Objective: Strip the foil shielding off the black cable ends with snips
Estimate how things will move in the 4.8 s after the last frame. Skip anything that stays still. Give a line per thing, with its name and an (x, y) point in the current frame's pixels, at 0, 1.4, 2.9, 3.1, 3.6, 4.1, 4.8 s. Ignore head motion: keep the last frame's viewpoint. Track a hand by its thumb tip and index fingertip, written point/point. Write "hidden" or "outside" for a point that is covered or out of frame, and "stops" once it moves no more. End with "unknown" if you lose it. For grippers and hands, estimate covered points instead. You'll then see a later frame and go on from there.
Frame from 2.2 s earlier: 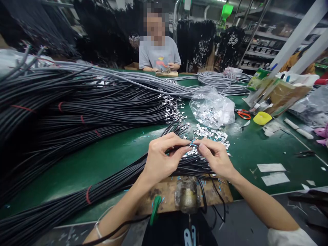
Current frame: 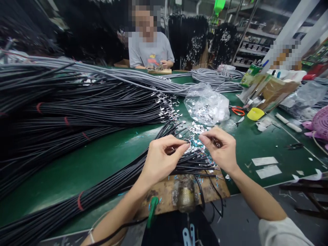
dark metal snips: (216, 142) (207, 149) (211, 143) (211, 148) (206, 138) (215, 137) (209, 145)
black cable: (184, 141) (180, 145) (184, 150) (183, 149) (182, 146) (185, 143) (187, 144)
left hand: (189, 146)/(190, 148) (179, 146)/(179, 149) (188, 148)/(185, 155) (188, 149)/(185, 154) (186, 145)/(187, 146) (185, 141)/(182, 157) (188, 144)/(184, 160)
right hand: (199, 138)/(199, 139) (194, 145)/(186, 143) (194, 144)/(197, 146) (195, 145)/(196, 146) (191, 143)/(195, 144) (206, 131)/(202, 129) (197, 142)/(192, 142)

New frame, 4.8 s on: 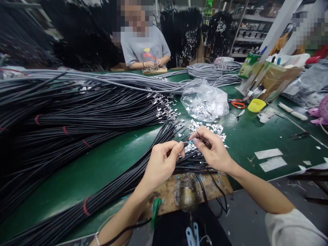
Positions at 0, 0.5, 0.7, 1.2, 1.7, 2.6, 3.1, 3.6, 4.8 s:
dark metal snips: (206, 142) (212, 143) (211, 143) (211, 143) (212, 147) (207, 145) (209, 145) (213, 140) (201, 143)
left hand: (185, 143)/(182, 159) (183, 141)/(179, 159) (183, 142)/(180, 160) (184, 143)/(180, 161) (187, 146)/(186, 156) (183, 142)/(183, 157) (185, 143)/(180, 161) (187, 145)/(183, 160) (174, 112)/(176, 124)
right hand: (194, 141)/(189, 141) (196, 140)/(192, 136) (195, 141)/(191, 138) (197, 142)/(192, 131) (199, 145)/(192, 134) (193, 146)/(189, 133) (194, 145)/(190, 132) (196, 140)/(196, 141) (197, 143)/(186, 136)

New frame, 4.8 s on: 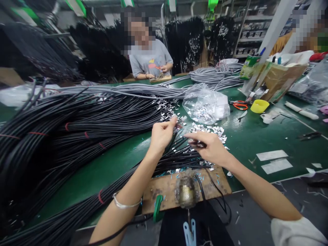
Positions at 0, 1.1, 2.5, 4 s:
dark metal snips: (198, 143) (210, 140) (213, 145) (212, 141)
black cable: (176, 128) (182, 139) (186, 144) (186, 143)
left hand: (173, 116)/(176, 126) (184, 142)/(185, 139) (189, 149)/(189, 144) (189, 145)/(189, 142)
right hand: (194, 144)/(184, 137) (193, 143)/(192, 137) (194, 145)/(190, 143) (195, 141)/(193, 143)

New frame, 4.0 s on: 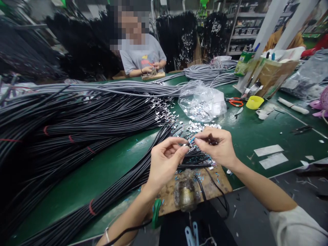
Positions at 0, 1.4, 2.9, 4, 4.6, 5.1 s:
dark metal snips: (212, 140) (205, 142) (206, 147) (209, 136) (217, 125) (207, 142)
black cable: (184, 143) (183, 147) (178, 145) (184, 148) (183, 149) (177, 145)
left hand: (188, 146)/(188, 142) (181, 148)/(184, 150) (180, 148)/(181, 148) (186, 151)/(187, 149) (185, 149)/(186, 163) (178, 147)/(180, 150)
right hand: (194, 141)/(192, 143) (185, 152)/(189, 142) (191, 145)/(184, 140) (189, 145)/(195, 144) (208, 122)/(203, 128) (193, 141)/(185, 133)

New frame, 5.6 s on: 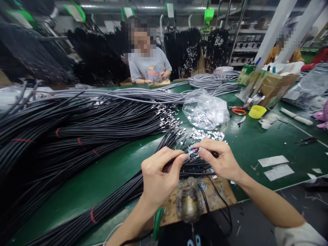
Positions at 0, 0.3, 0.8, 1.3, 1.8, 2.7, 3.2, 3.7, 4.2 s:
dark metal snips: (211, 153) (212, 154) (217, 147) (209, 145) (213, 143) (237, 121) (220, 151) (218, 151) (220, 153)
black cable: (184, 154) (185, 154) (185, 157) (189, 155) (189, 155) (186, 157) (190, 157) stops
left hand: (184, 154)/(186, 157) (184, 157)/(185, 154) (188, 154)/(187, 168) (191, 154)/(192, 161) (192, 154)/(187, 172) (191, 159)/(188, 163) (192, 159)/(189, 163) (192, 159)/(189, 162) (192, 159)/(189, 164)
right hand: (197, 152)/(189, 150) (198, 151)/(190, 148) (201, 148)/(197, 145) (195, 156)/(200, 156) (205, 140)/(207, 144) (217, 128)/(218, 130) (202, 151)/(198, 150) stops

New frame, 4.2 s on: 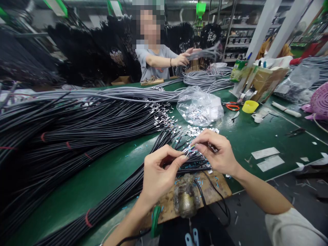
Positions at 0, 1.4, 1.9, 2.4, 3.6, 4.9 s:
dark metal snips: (213, 148) (208, 140) (209, 146) (215, 130) (195, 143) (198, 146)
black cable: (183, 154) (186, 157) (183, 152) (171, 146) hidden hidden
left hand: (186, 156)/(183, 161) (186, 157)/(186, 160) (184, 152)/(184, 158) (173, 140)/(175, 145) (179, 138)/(177, 127) (180, 146)/(180, 146)
right hand: (196, 147)/(192, 147) (195, 152)/(195, 153) (193, 150)/(188, 149) (203, 128)/(199, 130) (196, 145)/(185, 144) (186, 146)/(180, 142)

